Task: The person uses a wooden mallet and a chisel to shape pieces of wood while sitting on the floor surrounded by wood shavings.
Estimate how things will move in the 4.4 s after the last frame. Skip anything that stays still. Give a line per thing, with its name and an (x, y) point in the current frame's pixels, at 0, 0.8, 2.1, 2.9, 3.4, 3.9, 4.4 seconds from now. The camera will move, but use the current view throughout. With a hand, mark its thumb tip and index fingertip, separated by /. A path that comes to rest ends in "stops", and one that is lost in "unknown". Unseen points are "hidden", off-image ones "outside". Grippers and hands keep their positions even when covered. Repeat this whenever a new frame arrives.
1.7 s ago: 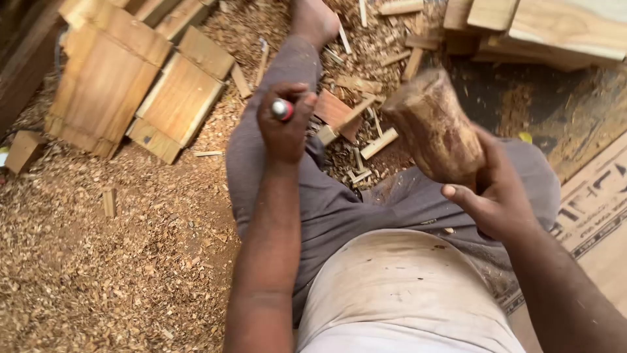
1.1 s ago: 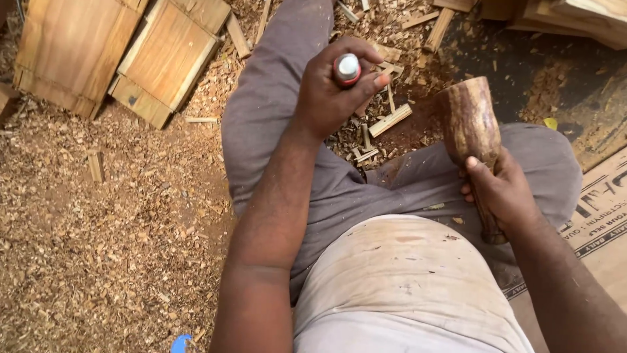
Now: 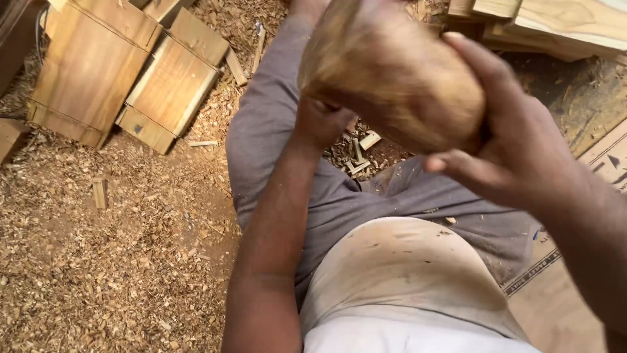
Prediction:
wooden mallet: (407, 88) (372, 113) (360, 105) (358, 104) (384, 105) (473, 123) (504, 132)
chisel with red and black handle: hidden hidden hidden hidden (306, 109) (363, 61) (376, 77)
left hand: (360, 103)/(360, 90) (353, 98)/(348, 89) (348, 99)/(345, 88) (346, 105)/(343, 93) (327, 101)/(325, 88) (376, 79)/(373, 49) (373, 97)/(384, 65)
right hand: (425, 171)/(463, 43) (392, 163)/(403, 85) (381, 152)/(394, 74) (378, 149)/(391, 78) (405, 143)/(412, 87) (465, 147)/(468, 139) (482, 154)/(494, 137)

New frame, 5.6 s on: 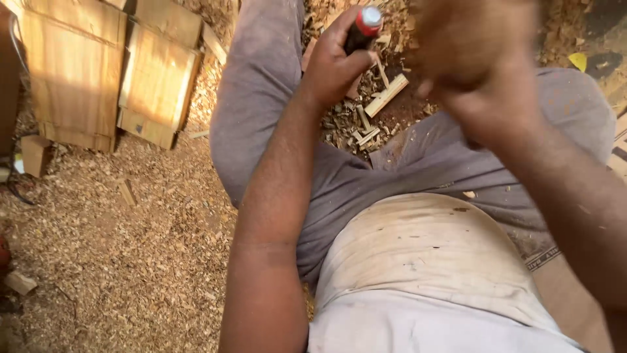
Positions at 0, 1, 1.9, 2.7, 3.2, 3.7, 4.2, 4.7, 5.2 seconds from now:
wooden mallet: (470, 49) (512, 86) (530, 98) (584, 71) (446, 60) (497, 66) (465, 89) (393, 62) (430, 60)
chisel with red and black handle: (362, 29) (303, 65) (286, 57) (348, 25) (359, 33) (359, 36) (296, 53) (280, 63) (267, 70)
left hand: (370, 58)/(376, 13) (340, 58)/(327, 60) (319, 46)/(298, 27) (380, 36)/(366, 20) (386, 46)/(376, 13) (389, 49)/(376, 21) (341, 51)/(319, 54) (344, 65)/(342, 50) (270, 37)/(265, 35)
right hand: (422, 79)/outside (474, 133)/(501, 87) (506, 148)/(533, 114) (540, 102)/(553, 92) (439, 119)/(476, 57) (441, 111)/(476, 53) (441, 144)/(470, 75) (420, 125)/(437, 46) (437, 126)/(448, 85)

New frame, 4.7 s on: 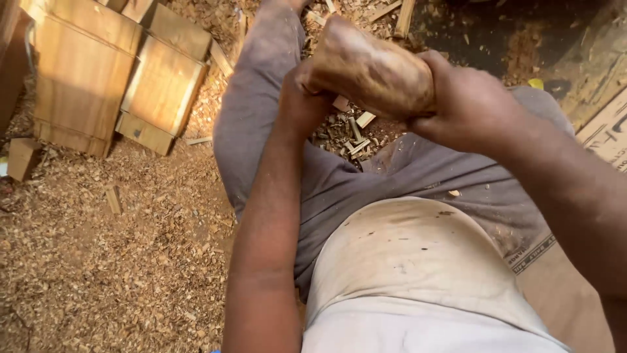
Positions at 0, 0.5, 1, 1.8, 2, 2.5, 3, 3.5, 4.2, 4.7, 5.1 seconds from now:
wooden mallet: (382, 76) (413, 81) (468, 83) (467, 88) (470, 97) (468, 91) (465, 88) (462, 87) (465, 93) (466, 76) (480, 82)
chisel with red and black handle: (285, 77) (272, 86) (407, 133) (434, 93) (442, 94) (438, 90) (436, 90) (433, 91) (435, 95) (430, 87) (405, 52)
pale notched wooden board: (342, 97) (342, 97) (342, 97) (342, 97) (342, 97) (350, 112) (361, 122) (348, 97) (343, 98) (336, 96) (336, 96)
left hand: (340, 81)/(338, 69) (276, 58)/(272, 57) (420, 132)/(410, 111) (353, 187)/(351, 169) (245, 166)/(234, 163) (250, 168)/(251, 169) (288, 109)/(288, 109) (321, 2)/(318, 1) (267, 185)/(265, 180) (226, 173)/(214, 160) (400, 53)/(408, 40)
right hand: (407, 129)/(418, 64) (422, 135)/(429, 103) (447, 120)/(439, 121) (449, 117)/(430, 112) (454, 112)/(435, 110) (447, 105)/(432, 106) (445, 105)/(431, 103) (443, 105)/(428, 104) (443, 109)/(429, 107) (443, 118)/(426, 110) (449, 153)/(438, 104)

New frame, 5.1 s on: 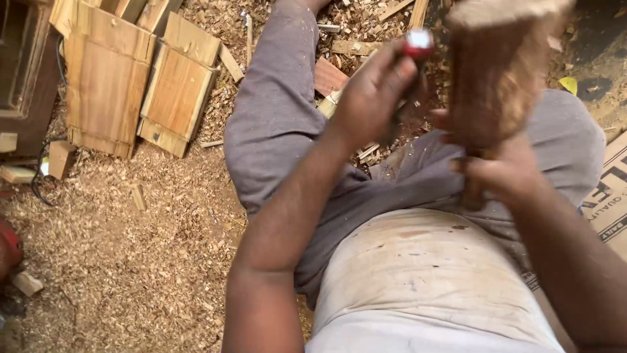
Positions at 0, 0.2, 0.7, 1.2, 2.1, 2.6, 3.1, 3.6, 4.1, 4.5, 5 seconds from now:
wooden mallet: (495, 93) (558, 94) (591, 133) (577, 63) (546, 89) (555, 96) (556, 92) (561, 73) (457, 56) (396, 67) (497, 32)
chisel with red and black handle: (411, 61) (369, 23) (378, 24) (370, 34) (326, 37) (334, 50) (333, 42) (333, 60) (333, 66) (330, 77) (334, 78)
left hand: (404, 63)/(415, 47) (358, 10)/(381, 5) (405, 45)/(396, 13) (398, 54)/(388, 28) (366, 49)/(350, 36) (371, 60)/(352, 56) (371, 55)/(351, 55) (368, 63)/(344, 71) (368, 62)/(345, 67) (364, 67)/(350, 75) (370, 75)/(348, 83)
right hand: (456, 167)/(447, 114) (502, 163)/(527, 109) (535, 127)/(576, 76) (495, 83)/(516, 48) (516, 138)/(552, 91) (524, 128)/(538, 111) (526, 126)/(546, 108) (509, 128)/(530, 106) (442, 105)/(473, 66) (418, 113)/(460, 18) (436, 108)/(492, 35)

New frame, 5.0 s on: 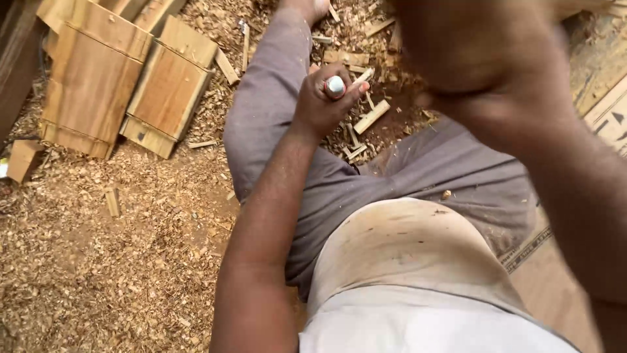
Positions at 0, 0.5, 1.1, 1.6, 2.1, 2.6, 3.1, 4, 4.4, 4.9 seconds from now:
wooden mallet: (470, 44) (523, 62) (500, 114) (498, 105) (494, 107) (475, 74) (489, 104) (489, 106) (492, 107) (487, 111)
chisel with red and black handle: (334, 88) (346, 95) (299, 80) (299, 87) (310, 97) (423, 69) (462, 120) (462, 116) (465, 118) (460, 124)
pale notched wooden board: (361, 78) (361, 78) (361, 78) (361, 78) (361, 78) (361, 78) (361, 78) (379, 92) (366, 103) (373, 137)
left hand: (365, 87)/(347, 93) (375, 92)/(356, 96) (324, 63)/(312, 72) (331, 74)/(315, 80) (336, 91)/(322, 90) (435, 74)/(433, 65) (392, 109)/(379, 86) outside (277, 55)/(258, 50) (239, 197)/(232, 190)
right hand: (429, 99)/(465, 49) (403, 104)/(412, 72) (480, 148)/(499, 118) (481, 137)/(493, 117) (474, 141)/(485, 127) (463, 118)/(438, 112) (482, 133)/(474, 137) (483, 130)/(470, 135) (488, 129)/(475, 137) (481, 134)/(468, 141)

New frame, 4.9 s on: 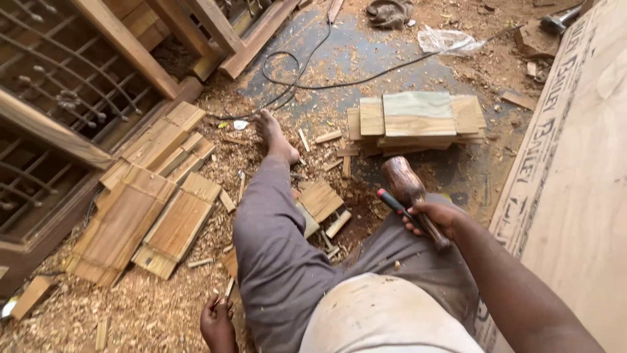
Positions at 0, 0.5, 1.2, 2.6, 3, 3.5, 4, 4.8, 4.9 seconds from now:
wooden mallet: (409, 191) (413, 194) (408, 200) (417, 206) (430, 186) (352, 170) (405, 160) (387, 161) (396, 155)
chisel with red and black handle: (395, 204) (399, 206) (397, 217) (308, 170) (326, 175) (319, 175) (312, 170) (304, 165) (305, 167)
pale notched wooden board: (312, 208) (312, 208) (300, 210) (273, 185) stops
left hand: (222, 300)/(215, 295) (158, 317)/(153, 320) (333, 225)/(309, 192) (314, 172)/(313, 165) (335, 180)/(327, 167) (330, 179)/(327, 174) (322, 173)/(317, 165) (314, 168)/(309, 160) (315, 170)/(310, 160)
right hand: (411, 209)/(406, 216) (416, 209)/(411, 217) (418, 220)/(412, 223) (429, 236)/(424, 230) (423, 221)/(426, 214) (362, 202)/(368, 169) (395, 182)/(403, 162) (378, 187)/(382, 161) (389, 173)/(393, 156)

